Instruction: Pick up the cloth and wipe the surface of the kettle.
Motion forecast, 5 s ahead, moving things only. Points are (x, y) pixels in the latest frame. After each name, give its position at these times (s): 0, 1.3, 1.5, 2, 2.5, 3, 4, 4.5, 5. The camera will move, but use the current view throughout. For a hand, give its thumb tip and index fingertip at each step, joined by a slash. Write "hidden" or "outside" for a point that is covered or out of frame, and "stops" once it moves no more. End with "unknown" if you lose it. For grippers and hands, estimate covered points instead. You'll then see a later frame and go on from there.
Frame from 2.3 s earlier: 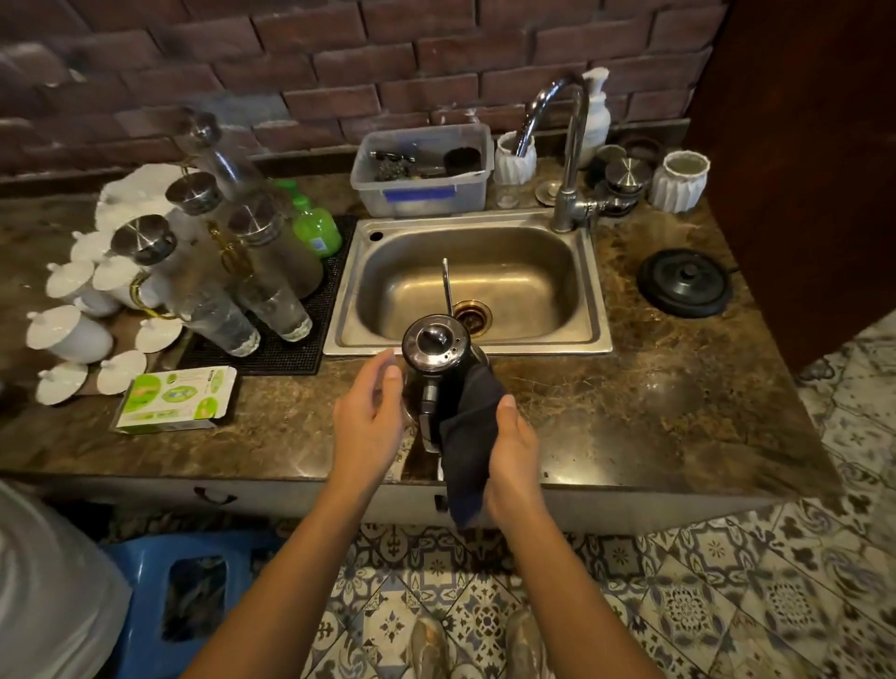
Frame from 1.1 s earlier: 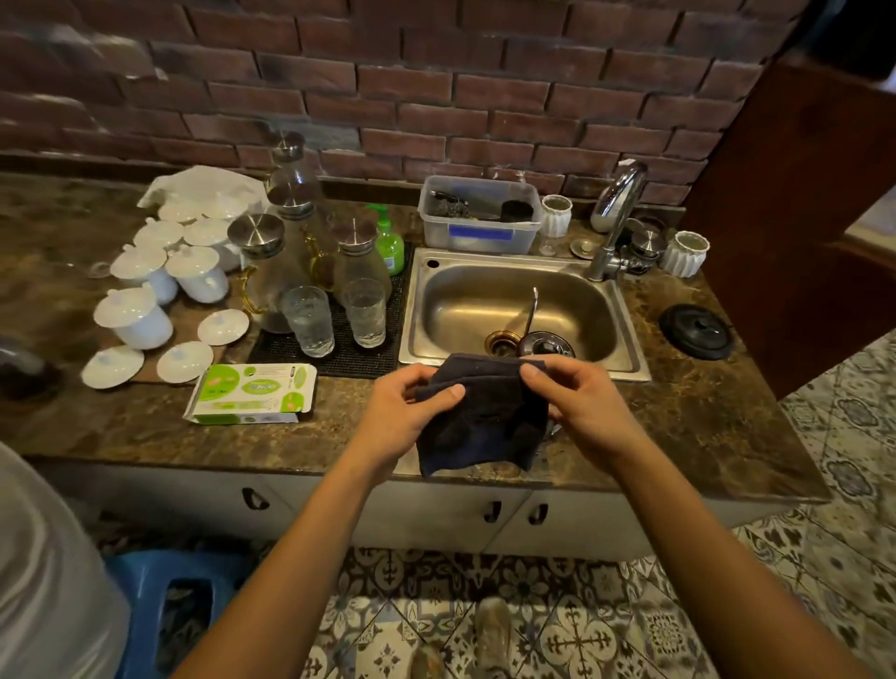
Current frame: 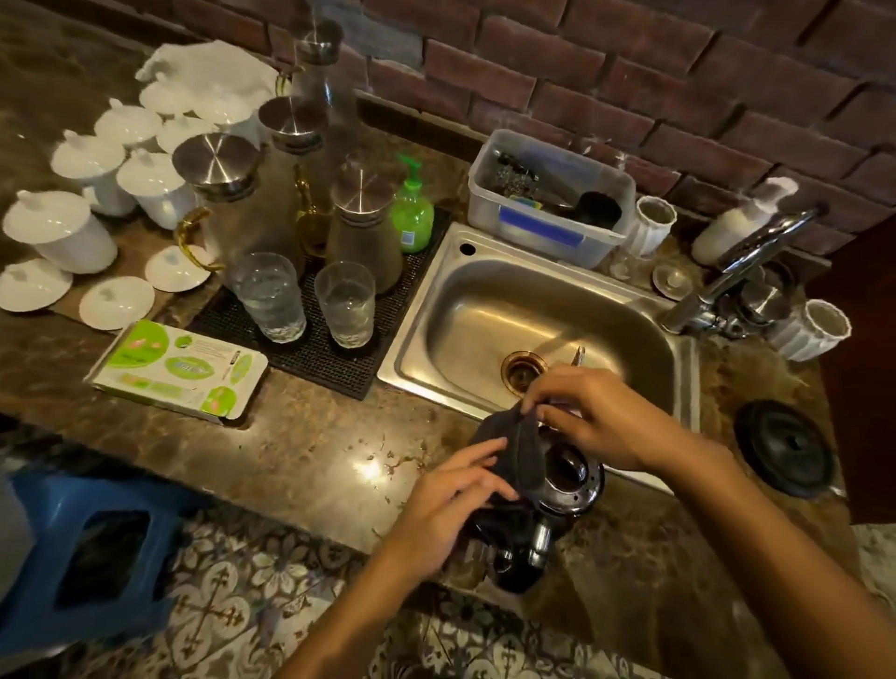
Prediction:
dark grey cloth: (512, 462) (516, 470) (519, 463) (508, 479) (517, 463) (515, 460) (513, 435) (514, 477) (500, 451)
left hand: (496, 479)/(513, 495) (509, 426)/(533, 416) (528, 413)/(554, 421) (495, 462)/(502, 433) (510, 431)/(531, 423) (504, 436)/(521, 424) (508, 428)/(525, 426) (513, 483)/(513, 433) (501, 439)/(527, 424)
right hand: (538, 412)/(522, 412) (549, 523)/(514, 573) (548, 524)/(512, 572) (549, 524)/(505, 550) (551, 522)/(506, 558) stops

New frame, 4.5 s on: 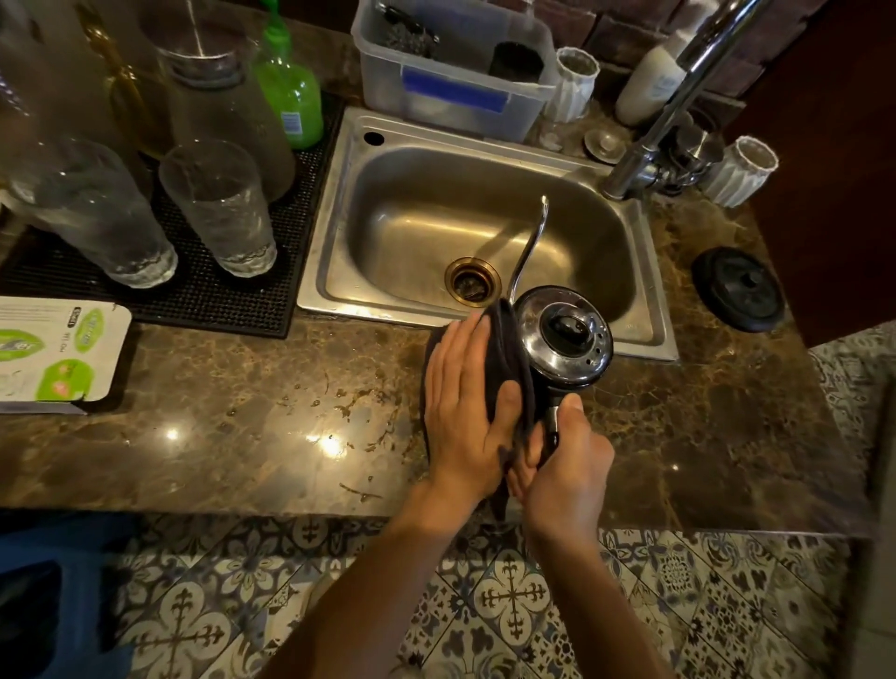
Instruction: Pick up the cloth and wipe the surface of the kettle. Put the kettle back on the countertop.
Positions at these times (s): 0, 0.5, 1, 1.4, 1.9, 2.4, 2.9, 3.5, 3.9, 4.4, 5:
dark grey cloth: (504, 364) (475, 347) (511, 374) (481, 308) (414, 323) (518, 318) (693, 379) (827, 386) (763, 377) (709, 418) (721, 413)
black gooseneck kettle: (546, 364) (535, 370) (550, 366) (529, 370) (525, 363) (592, 376) stops
left hand: (507, 369)/(489, 316) (474, 330)/(499, 308) (513, 346)/(495, 300) (475, 295)/(476, 319) (391, 275)/(410, 288) (457, 270)/(545, 258) (712, 272)/(824, 320) (867, 295)/(886, 353) (788, 387)/(764, 353) (727, 452)/(705, 397) (722, 415)/(709, 413)
right hand: (565, 394)/(525, 458) (565, 395)/(527, 460) (565, 398)/(522, 462) (568, 397)/(526, 459) (564, 402)/(528, 439) (682, 271)/(592, 302) outside/(845, 337) outside (832, 356)/(833, 344) (770, 448)/(767, 438) (762, 422)/(760, 399)

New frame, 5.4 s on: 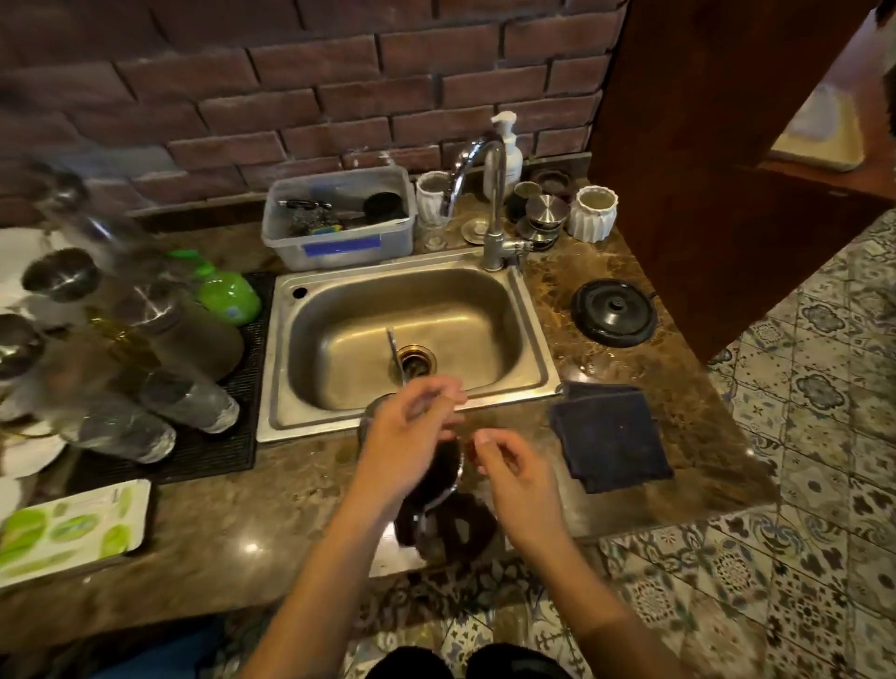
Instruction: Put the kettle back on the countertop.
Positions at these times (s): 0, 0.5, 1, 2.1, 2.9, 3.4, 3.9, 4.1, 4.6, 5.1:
black gooseneck kettle: (431, 469) (392, 454) (395, 453) (546, 404) (666, 299) (645, 278) (637, 270) (634, 269) (641, 277) (634, 268)
left hand: (453, 388)/(464, 385) (315, 448)/(340, 445) (335, 460)/(357, 460) (462, 407)/(487, 413) (605, 311)/(614, 320) (594, 295)/(603, 299) (587, 287)/(593, 291) (589, 285)/(590, 291) (596, 293)/(597, 292) (600, 294)/(591, 294)
right hand: (481, 434)/(466, 435) (401, 479)/(378, 505) (398, 473)/(381, 515) (578, 423)/(566, 475) (723, 287)/(715, 337) (689, 265)/(688, 303) (683, 251)/(677, 293) (676, 254)/(675, 292) (684, 264)/(677, 304) (672, 253)/(666, 295)

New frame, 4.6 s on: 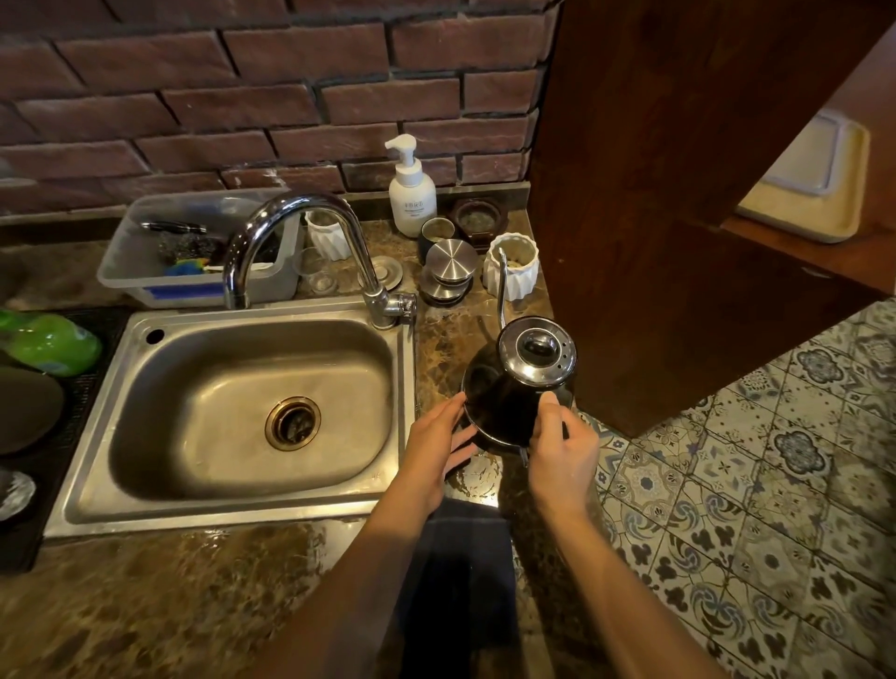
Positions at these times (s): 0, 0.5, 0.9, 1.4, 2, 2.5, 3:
black gooseneck kettle: (519, 384) (514, 370) (530, 389) (519, 406) (512, 374) (523, 384) (510, 382)
left hand: (460, 398)/(468, 392) (463, 401)/(464, 392) (472, 418)/(477, 407) (463, 437)/(468, 427) (457, 408)/(465, 394) (461, 424)/(466, 408) (462, 421)/(463, 407)
right hand: (547, 398)/(537, 444) (538, 376)/(531, 425) (561, 407)/(544, 452) (547, 429)/(533, 469) (534, 384)/(521, 427) (553, 407)/(545, 458) (534, 398)/(525, 445)

